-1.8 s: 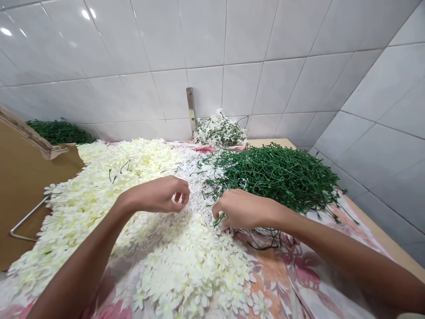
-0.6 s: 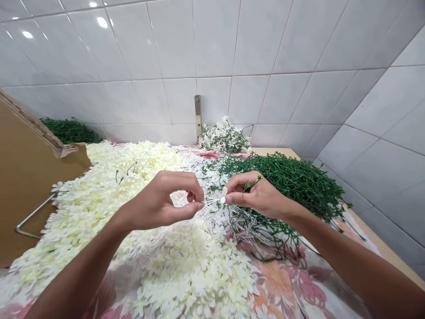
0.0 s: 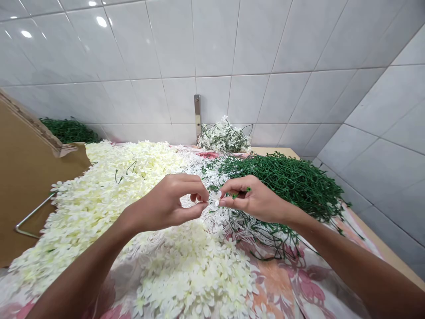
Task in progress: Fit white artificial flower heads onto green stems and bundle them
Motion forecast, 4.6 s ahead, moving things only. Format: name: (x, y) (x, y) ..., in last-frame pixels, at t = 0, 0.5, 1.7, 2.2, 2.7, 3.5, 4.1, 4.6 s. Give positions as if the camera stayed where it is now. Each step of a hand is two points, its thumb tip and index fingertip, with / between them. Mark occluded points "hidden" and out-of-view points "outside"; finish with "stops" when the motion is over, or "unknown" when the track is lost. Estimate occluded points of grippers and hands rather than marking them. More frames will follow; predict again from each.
green plastic stem: (242, 192) (237, 195) (244, 200) (245, 203) (239, 195) (253, 182) (251, 185) (248, 195)
white flower head: (217, 200) (216, 197) (215, 184) (216, 188) (217, 186) (221, 183) (221, 183) (217, 184)
left hand: (205, 204)/(204, 209) (209, 204)/(208, 208) (212, 183)/(209, 193) (213, 184)/(212, 193) (215, 183)/(216, 191) (213, 184)/(213, 189) (218, 188)/(217, 192) (211, 186)/(214, 189)
right hand: (217, 206)/(219, 203) (217, 199)/(213, 201) (219, 194)/(219, 180) (221, 191)/(219, 191) (219, 189)/(219, 194) (227, 178)/(228, 183) (224, 180)/(224, 187) (221, 188)/(214, 187)

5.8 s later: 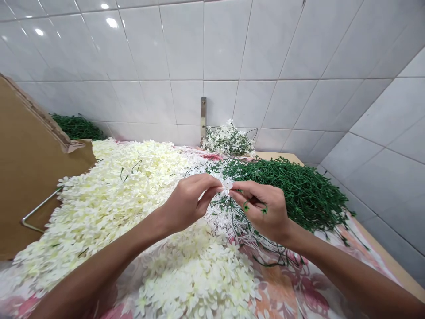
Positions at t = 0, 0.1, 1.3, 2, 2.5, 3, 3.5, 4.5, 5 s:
green plastic stem: (256, 208) (256, 208) (258, 214) (247, 215) (240, 209) (237, 214) (243, 216) (241, 192) (241, 199)
left hand: (219, 189)/(221, 192) (218, 188)/(220, 191) (224, 190)/(223, 197) (227, 194)/(229, 199) (223, 195)/(231, 194) (217, 192)/(223, 195) (222, 191)/(226, 175) (220, 189)/(219, 190) (221, 191)/(219, 195)
right hand: (232, 192)/(229, 192) (232, 192)/(229, 192) (230, 197)/(226, 194) (231, 196)/(232, 204) (233, 192)/(239, 204) (228, 200)/(231, 207) (237, 197)/(230, 201) (229, 196)/(226, 203) (226, 200)/(229, 212)

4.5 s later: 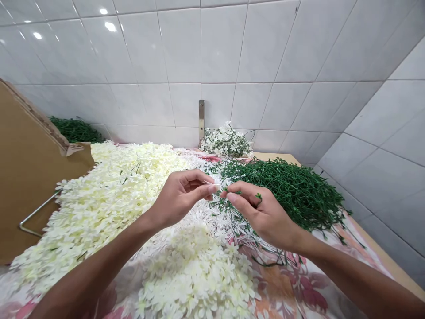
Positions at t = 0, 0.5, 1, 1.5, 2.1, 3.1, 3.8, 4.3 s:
green plastic stem: (239, 193) (239, 200) (235, 198) (246, 203) (251, 207) (250, 202) (252, 214) (298, 185)
white flower head: (217, 189) (219, 192) (222, 190) (224, 191) (223, 192) (224, 191) (223, 192) (252, 165)
left hand: (219, 190)/(217, 191) (219, 192)/(218, 196) (219, 190)/(220, 194) (219, 193)/(219, 198) (222, 194)/(221, 201) (224, 193)/(219, 194) (224, 194)/(221, 198) (205, 212)/(206, 218)
right hand: (228, 196)/(225, 204) (225, 201)/(227, 213) (227, 191)/(227, 203) (227, 191)/(230, 203) (225, 192)/(226, 206) (229, 193)/(228, 201) (229, 196)/(226, 205) (263, 168)/(265, 180)

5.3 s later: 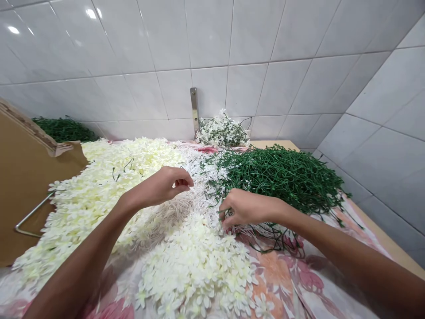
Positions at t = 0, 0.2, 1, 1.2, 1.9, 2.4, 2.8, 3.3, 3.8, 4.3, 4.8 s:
green plastic stem: (224, 215) (221, 221) (243, 177) (242, 180) (239, 184) (240, 179) (240, 181) (245, 183) (250, 182) (251, 184) (247, 189)
white flower head: hidden hidden (224, 173) (221, 176) (219, 177) (217, 174) (218, 173) (224, 175) (228, 174) (229, 175) (226, 182)
left hand: (190, 187)/(191, 189) (189, 186)/(190, 188) (206, 187)/(209, 179) (207, 190)/(211, 184) (208, 191)/(210, 186) (207, 190)/(208, 185) (207, 189)/(211, 187) (207, 188)/(213, 186) (202, 184)/(208, 185) (208, 187)/(213, 189) (210, 190)/(214, 194)
right hand: (223, 225)/(232, 223) (225, 227)/(235, 228) (217, 189)/(224, 192) (212, 194)/(226, 199) (214, 191)/(242, 198) (214, 191)/(224, 195) (211, 193)/(222, 196) (212, 193)/(228, 199) (214, 193)/(234, 200) (216, 192)/(230, 199) (217, 191)/(236, 202)

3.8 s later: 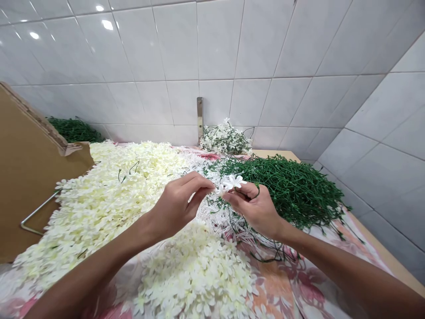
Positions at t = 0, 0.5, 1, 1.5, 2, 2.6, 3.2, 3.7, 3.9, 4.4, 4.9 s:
green plastic stem: (255, 191) (256, 192) (251, 197) (250, 193) (239, 206) (233, 214) (227, 203) (233, 228) (230, 224) (233, 225) (229, 214)
white flower head: (234, 182) (235, 183) (231, 189) (229, 185) (229, 195) (229, 207) (222, 226) (215, 246) (211, 235) (212, 229) (211, 214)
white flower head: (219, 191) (221, 193) (222, 197) (217, 192) (199, 180) (215, 204) (220, 194) (221, 196) (222, 194) (221, 195) (218, 191)
left hand: (209, 190)/(214, 191) (215, 193)/(219, 195) (216, 196)/(220, 200) (221, 194)/(220, 198) (203, 177)/(201, 183) (218, 204)/(223, 209) (218, 193)/(216, 196) (218, 195)/(217, 199) (215, 195)/(216, 199) (215, 195)/(215, 199) (212, 191)/(213, 193)
right hand: (220, 199)/(239, 207) (222, 199)/(235, 206) (222, 198)/(240, 209) (221, 199)/(228, 202) (229, 198)/(229, 222) (214, 215)/(222, 220) (227, 194)/(226, 203) (229, 195)/(227, 208) (226, 196)/(224, 208) (225, 197)/(225, 210) (224, 193)/(225, 199)

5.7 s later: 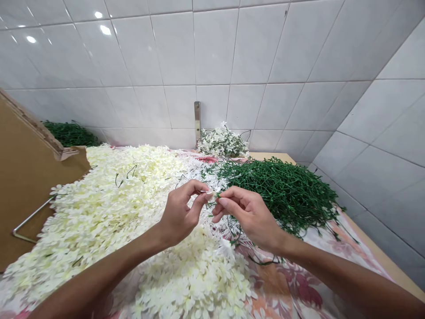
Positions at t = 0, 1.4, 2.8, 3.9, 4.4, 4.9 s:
green plastic stem: (229, 226) (230, 229) (230, 230) (231, 218) (265, 153) hidden
white flower head: (226, 250) (221, 246) (217, 244) (226, 237) (252, 172) hidden
white flower head: (211, 195) (212, 200) (214, 205) (218, 189) (265, 128) hidden
left hand: (208, 193)/(208, 196) (206, 200)/(208, 206) (204, 203)/(208, 212) (205, 188)/(209, 189) (189, 175)/(191, 175) (182, 172)/(185, 173)
right hand: (218, 199)/(217, 206) (219, 203)/(219, 216) (220, 207)/(220, 219) (225, 196)/(227, 206) (261, 137)/(259, 140) unknown

